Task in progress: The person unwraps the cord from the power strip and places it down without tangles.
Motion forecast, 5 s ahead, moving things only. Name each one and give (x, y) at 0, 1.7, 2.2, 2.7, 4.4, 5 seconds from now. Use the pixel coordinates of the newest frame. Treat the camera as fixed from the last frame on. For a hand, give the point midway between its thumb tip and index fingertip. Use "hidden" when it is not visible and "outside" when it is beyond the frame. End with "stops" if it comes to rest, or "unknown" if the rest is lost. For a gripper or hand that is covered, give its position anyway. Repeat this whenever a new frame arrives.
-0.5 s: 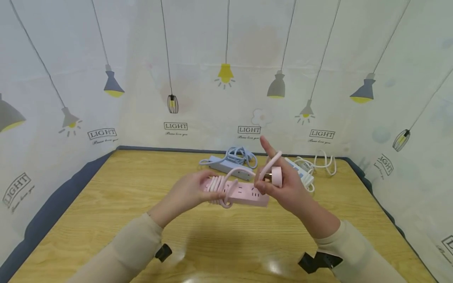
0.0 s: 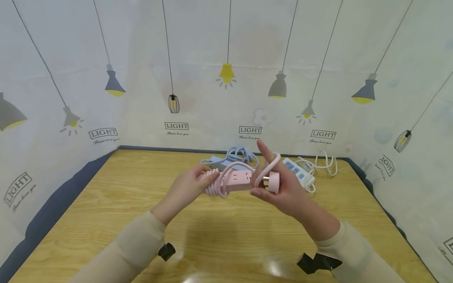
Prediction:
pink power strip with cord: (232, 181) (241, 190) (248, 209) (249, 208) (257, 200) (256, 208)
left hand: (219, 173) (222, 176) (229, 191) (233, 191) (240, 180) (237, 187)

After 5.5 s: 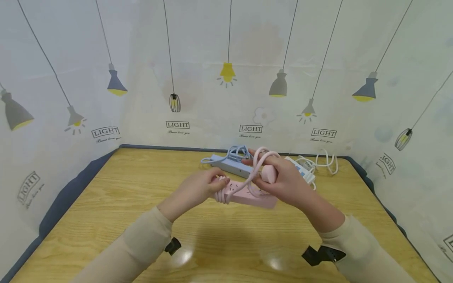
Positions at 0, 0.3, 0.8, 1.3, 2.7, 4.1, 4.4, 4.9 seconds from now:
pink power strip with cord: (246, 195) (238, 183) (243, 169) (245, 172) (240, 200) (230, 180) (219, 163) (220, 158)
left hand: (229, 179) (227, 172) (222, 160) (220, 161) (221, 180) (213, 168) (199, 155) (200, 152)
right hand: (249, 174) (245, 189) (232, 219) (238, 216) (256, 188) (253, 181) (249, 203) (256, 200)

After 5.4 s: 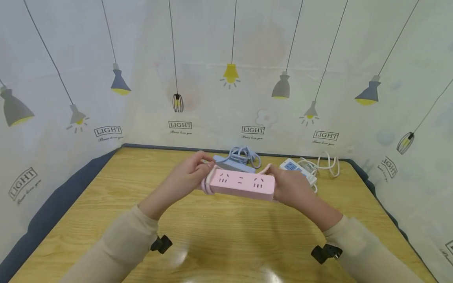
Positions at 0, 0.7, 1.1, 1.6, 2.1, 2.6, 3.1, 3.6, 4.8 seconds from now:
pink power strip with cord: (240, 184) (235, 195) (230, 188) (220, 164) (218, 147) (239, 173) (242, 202) (241, 206) (228, 168)
left hand: (216, 165) (212, 172) (208, 169) (198, 151) (195, 139) (210, 152) (215, 166) (218, 182) (213, 170)
right hand: (263, 178) (276, 151) (272, 158) (241, 223) (241, 236) (252, 186) (270, 157) (277, 154) (268, 181)

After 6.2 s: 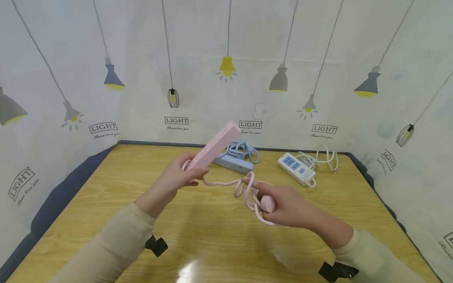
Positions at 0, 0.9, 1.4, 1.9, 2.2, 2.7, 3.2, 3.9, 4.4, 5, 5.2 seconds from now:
pink power strip with cord: (213, 148) (174, 138) (173, 139) (176, 152) (175, 153) (178, 150) (213, 157) (230, 184) (227, 200) (227, 197) (225, 200)
left hand: (208, 164) (198, 152) (187, 154) (187, 163) (184, 168) (181, 165) (203, 166) (215, 181) (212, 192) stops
right hand: (251, 196) (263, 208) (277, 200) (281, 190) (280, 184) (272, 186) (254, 189) (252, 184) (248, 182) stops

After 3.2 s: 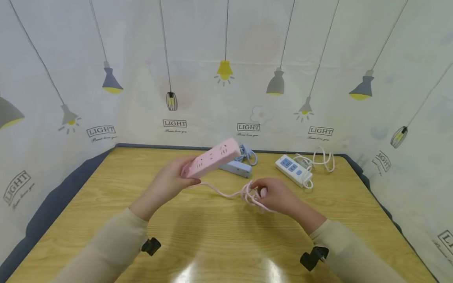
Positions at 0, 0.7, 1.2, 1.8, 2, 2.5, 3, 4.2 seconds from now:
pink power strip with cord: (212, 159) (229, 186) (225, 202) (226, 199) (223, 202) (221, 204) (220, 204) hidden
left hand: (202, 168) (213, 183) (211, 194) (209, 192) (209, 193) (203, 190) (187, 180) unknown
right hand: (253, 191) (250, 186) (246, 184) (244, 185) (245, 183) (254, 183) (274, 181) unknown

